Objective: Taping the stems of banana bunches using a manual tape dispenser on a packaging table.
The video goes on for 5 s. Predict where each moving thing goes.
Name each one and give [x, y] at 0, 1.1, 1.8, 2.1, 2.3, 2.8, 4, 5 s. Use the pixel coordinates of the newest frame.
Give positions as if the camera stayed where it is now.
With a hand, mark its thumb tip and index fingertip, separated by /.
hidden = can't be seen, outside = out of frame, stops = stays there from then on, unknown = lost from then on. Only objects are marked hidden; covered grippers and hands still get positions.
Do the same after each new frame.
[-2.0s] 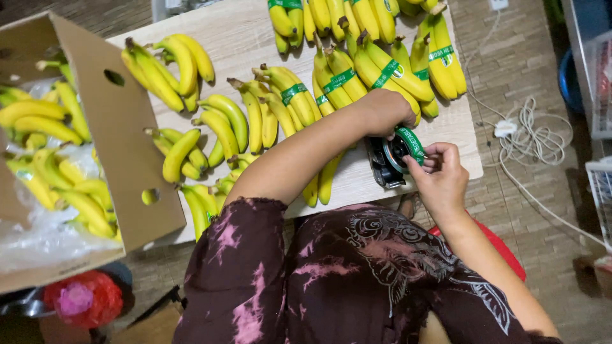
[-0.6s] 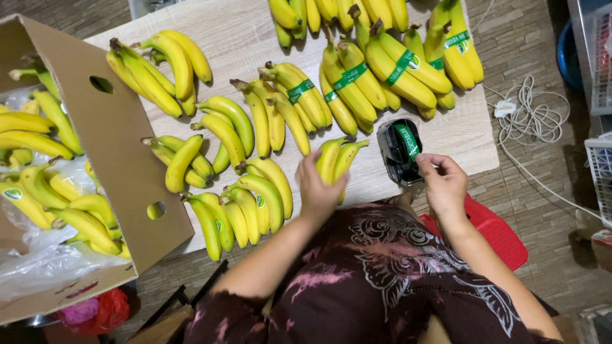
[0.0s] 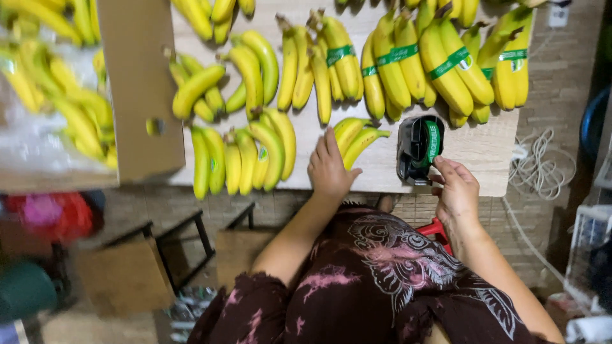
small yellow-green banana bunch: [355, 140] [411, 221] [414, 211] [421, 213] [424, 217] [437, 226] [430, 221] [433, 262]
green printed tape strip: hidden [425, 173] [433, 197] [455, 245] [453, 246] [446, 239] [429, 213] [429, 234]
left hand: [358, 173]/[328, 127] [383, 242]/[415, 185] [402, 231]/[416, 182] [404, 233]/[422, 179] [408, 238]/[412, 180] [429, 238]/[428, 227] [423, 233]/[417, 214] [427, 283]/[416, 252]
right hand: [436, 158]/[439, 161] [436, 166]/[438, 170] [440, 215]/[434, 216] [475, 304]/[475, 317] [472, 301]/[474, 315] [463, 295]/[460, 298] [435, 189]/[439, 173] [426, 179]/[427, 167]

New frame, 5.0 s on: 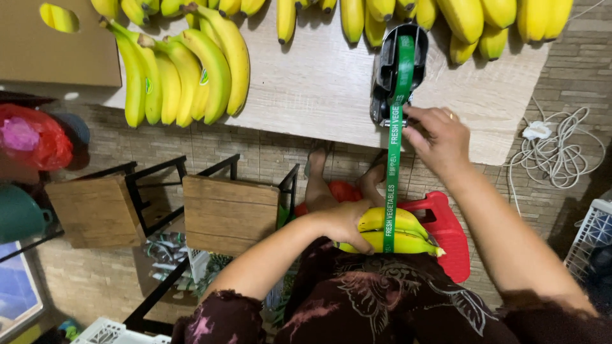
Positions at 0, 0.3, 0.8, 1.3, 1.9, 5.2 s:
small yellow-green banana bunch: [392, 231] [387, 226] [385, 221] [389, 230] [412, 233] outside
green printed tape strip: [391, 196] [387, 193] [388, 186] [391, 196] [420, 230] outside
left hand: [376, 254]/[376, 218] [370, 250]/[371, 209] [361, 244]/[368, 203] [348, 248]/[368, 210] [387, 264]/[402, 264] outside
right hand: [401, 127]/[404, 110] [392, 132]/[395, 131] [390, 127]/[397, 129] [393, 135]/[396, 136] [398, 170]/[399, 171] [409, 67]/[418, 47]

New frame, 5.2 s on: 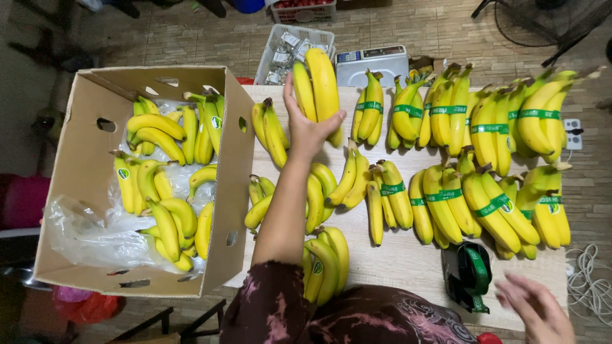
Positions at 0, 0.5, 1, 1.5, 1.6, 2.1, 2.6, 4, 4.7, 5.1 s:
bunch of three yellow bananas: [318, 91] [454, 247] [508, 312] [445, 315] [446, 312] [498, 336] outside outside outside outside
left hand: [342, 116]/[295, 77] [443, 291]/[439, 206] [522, 337]/[497, 266] [464, 324]/[448, 270] [443, 312]/[451, 285] [484, 341]/[498, 314] outside/[496, 319] outside/[508, 313] [511, 341]/[511, 315] [487, 326]/[501, 309]
right hand: [508, 298]/[505, 279] [464, 248]/[458, 218] outside/[529, 305] outside outside [564, 315]/[570, 283] [531, 327]/[562, 297] outside/[536, 319] outside/[541, 331] outside/[526, 331]

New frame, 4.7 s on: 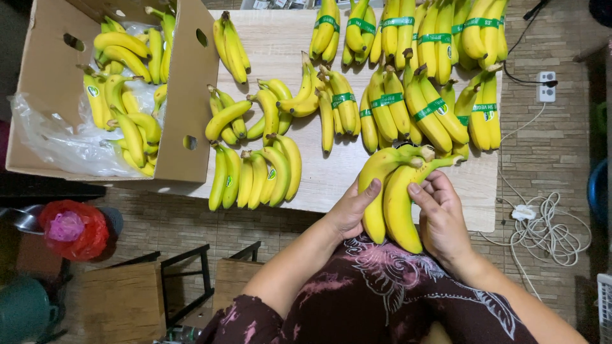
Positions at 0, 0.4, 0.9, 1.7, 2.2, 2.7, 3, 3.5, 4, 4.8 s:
bunch of three yellow bananas: [394, 196] [389, 196] [392, 198] [432, 213] [436, 235] [409, 231] [399, 225] [403, 228] [414, 251] [420, 250]
green printed tape strip: hidden hidden hidden hidden hidden hidden [407, 192] [421, 264] [424, 270] [408, 239]
left hand: [384, 176]/[395, 167] [371, 172]/[392, 167] [387, 193]/[396, 177] [436, 250]/[421, 189] [439, 263]/[419, 218] [403, 255]/[401, 197] [394, 247]/[399, 196] [394, 245]/[400, 195] [407, 265]/[407, 252] [413, 261]/[409, 237]
right hand: [410, 184]/[413, 171] [402, 187]/[405, 177] [397, 183]/[418, 172] [445, 205]/[464, 172] [462, 254]/[475, 197] [419, 202]/[419, 197] [406, 195]/[410, 194] [440, 331]/[435, 335] [441, 336]/[436, 339] [416, 263]/[415, 259]

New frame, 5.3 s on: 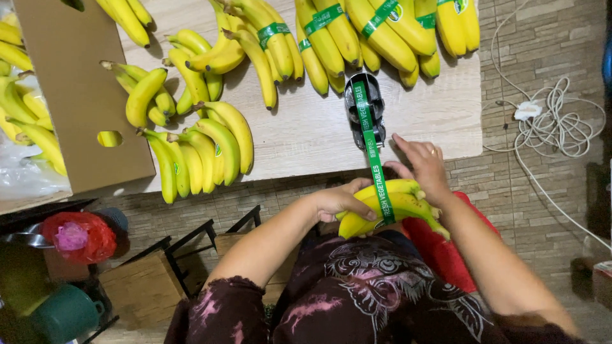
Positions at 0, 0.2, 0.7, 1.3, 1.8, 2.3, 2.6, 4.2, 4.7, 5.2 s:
bunch of three yellow bananas: [386, 204] [383, 206] [372, 249] [368, 242] [363, 238] [373, 230] [384, 219] outside outside outside
yellow banana bunch with dark stem: [127, 17] [127, 17] [127, 17] [127, 17] [127, 17] [127, 17] [127, 17] [127, 17] outside outside
green printed tape strip: [381, 188] [377, 185] [373, 210] [368, 204] [369, 205] [377, 209] [389, 218] outside outside outside
left hand: [375, 217]/[375, 183] [371, 221]/[372, 198] [359, 272]/[364, 238] [351, 269]/[357, 232] [343, 263]/[352, 221] [335, 241]/[356, 221] [355, 225]/[374, 228] outside outside outside
right hand: [387, 165]/[391, 136] [375, 151]/[373, 140] [371, 147]/[371, 138] [360, 149]/[363, 149] [363, 149]/[367, 148] [369, 161]/[371, 161] [371, 185]/[370, 184] unknown

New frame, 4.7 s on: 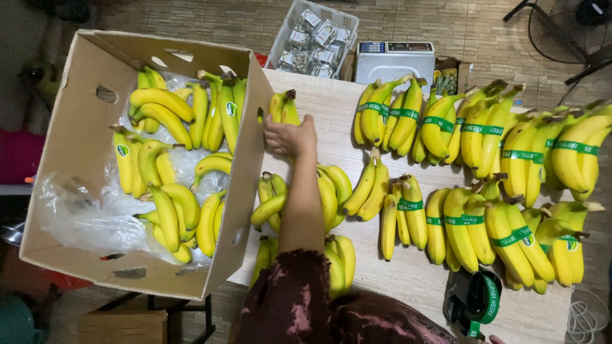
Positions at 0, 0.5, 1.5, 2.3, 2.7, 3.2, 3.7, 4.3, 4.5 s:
yellow banana bunch with dark stem: [284, 113] [298, 109] [474, 304] [374, 268] [480, 314] [450, 310] [475, 326] outside outside
left hand: [307, 120]/[269, 117] [318, 137]/[280, 114] outside/[521, 300] [450, 340]/[426, 276] [507, 331]/[542, 317] outside/[508, 319] outside/[503, 307] outside outside

